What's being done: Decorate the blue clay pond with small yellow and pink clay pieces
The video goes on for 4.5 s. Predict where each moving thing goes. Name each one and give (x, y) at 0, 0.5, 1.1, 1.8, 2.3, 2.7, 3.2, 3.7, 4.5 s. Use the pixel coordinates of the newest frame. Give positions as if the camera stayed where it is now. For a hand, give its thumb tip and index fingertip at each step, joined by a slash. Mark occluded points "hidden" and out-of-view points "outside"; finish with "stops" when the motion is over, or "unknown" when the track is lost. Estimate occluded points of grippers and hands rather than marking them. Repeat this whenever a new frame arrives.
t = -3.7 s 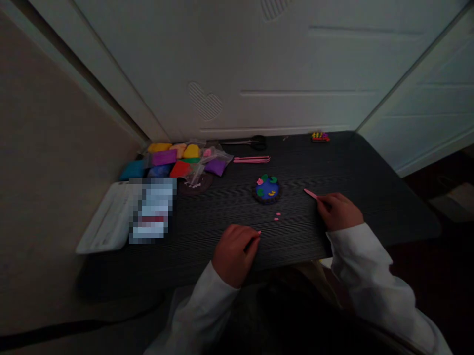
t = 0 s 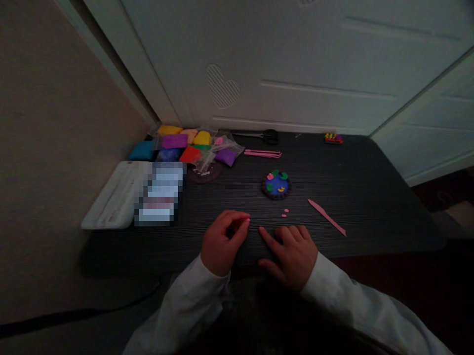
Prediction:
small pink clay piece: (261, 229) (269, 225) (268, 223) (269, 222) (270, 220) (268, 225) (267, 226) (268, 225) (270, 220)
right hand: (263, 263)/(263, 228) (280, 239)/(272, 220) (274, 228)/(266, 222) (274, 247)/(269, 222) (270, 251)/(268, 222) (277, 242)/(272, 219) (272, 247)/(267, 225) (271, 245)/(267, 224) (277, 242)/(270, 221)

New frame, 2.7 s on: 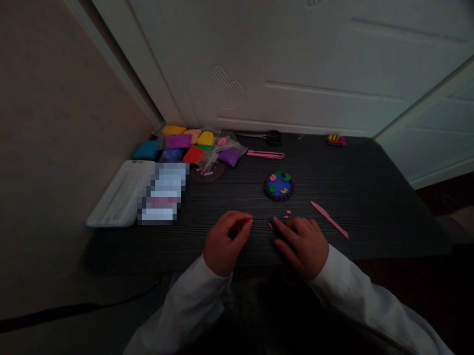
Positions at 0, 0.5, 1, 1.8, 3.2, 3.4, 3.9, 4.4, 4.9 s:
small pink clay piece: (270, 226) (269, 226) (270, 226) (272, 221) (275, 229) stops
right hand: (279, 243)/(274, 220) (274, 248)/(269, 225) (273, 246)/(269, 225) (279, 243)/(273, 222) (282, 250)/(275, 231) (282, 251)/(274, 231) (289, 238)/(279, 228) (289, 234)/(281, 226) (283, 233)/(279, 229)

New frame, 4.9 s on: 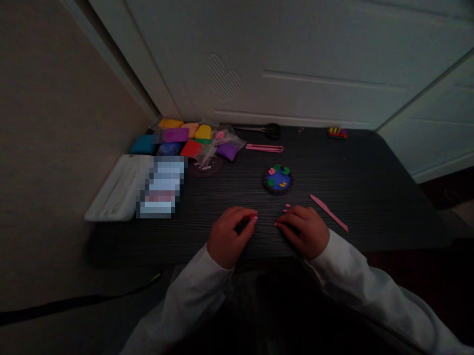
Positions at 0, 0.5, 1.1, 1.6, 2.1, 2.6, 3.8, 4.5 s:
pink plastic clay knife: (329, 213) (318, 202) (322, 203) (322, 202) (322, 203) (322, 202) (332, 211) (332, 211)
left hand: (256, 222)/(258, 215) (253, 219)/(256, 212) (284, 242)/(285, 222) (275, 241)/(280, 237) (273, 236)/(278, 223) (283, 237)/(282, 217) (253, 222)/(255, 210) (250, 219)/(249, 211)
right hand: (281, 226)/(277, 222) (319, 210)/(321, 197) (323, 208)/(323, 201) (324, 207)/(322, 201) (324, 208)/(322, 202) (324, 207)/(321, 202) (295, 245)/(285, 222) (279, 229)/(278, 219)

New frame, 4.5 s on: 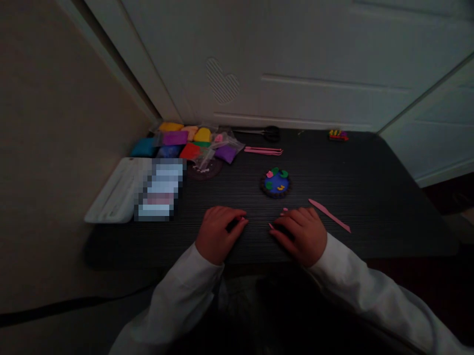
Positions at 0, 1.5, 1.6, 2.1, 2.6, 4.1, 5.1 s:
pink plastic clay knife: (330, 215) (330, 215) (330, 215) (330, 215) (330, 215) (282, 236) (278, 234)
right hand: (276, 234)/(276, 224) (276, 264)/(271, 225) (276, 265)/(270, 226) (279, 245)/(278, 216) (276, 228)/(271, 224) (285, 241)/(290, 244) (282, 237)/(286, 239)

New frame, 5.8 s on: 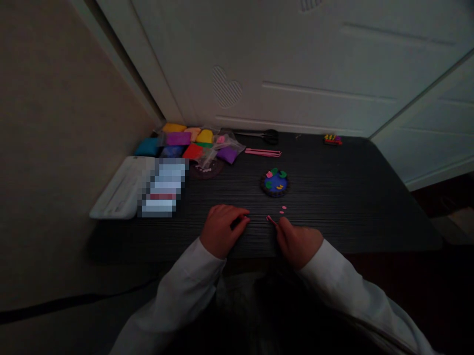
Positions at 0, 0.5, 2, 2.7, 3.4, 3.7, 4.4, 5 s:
pink plastic clay knife: (276, 225) (310, 217) (317, 217) stops
small pink clay piece: (270, 218) (269, 217) (280, 223) (293, 219) (294, 211) (298, 215) (281, 225) (281, 228)
right hand: (279, 229)/(283, 231) (313, 225)/(311, 220) (286, 228)/(282, 224) (294, 226)/(298, 220) (299, 222)/(298, 208) (295, 223)/(300, 209) (284, 229)/(280, 216) (290, 236)/(286, 223)

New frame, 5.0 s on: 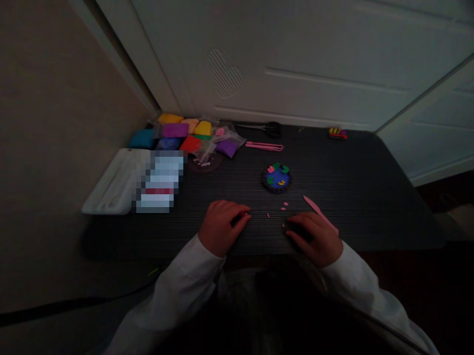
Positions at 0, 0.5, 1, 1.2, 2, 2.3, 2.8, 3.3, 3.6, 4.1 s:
right hand: (292, 234)/(288, 220) (286, 229)/(284, 227) (289, 232)/(286, 219) (288, 237)/(283, 220) (284, 239)/(280, 220) (281, 240)/(280, 218) (277, 244)/(278, 220) (288, 236)/(286, 215) (291, 224)/(281, 214) (286, 221)/(278, 219)

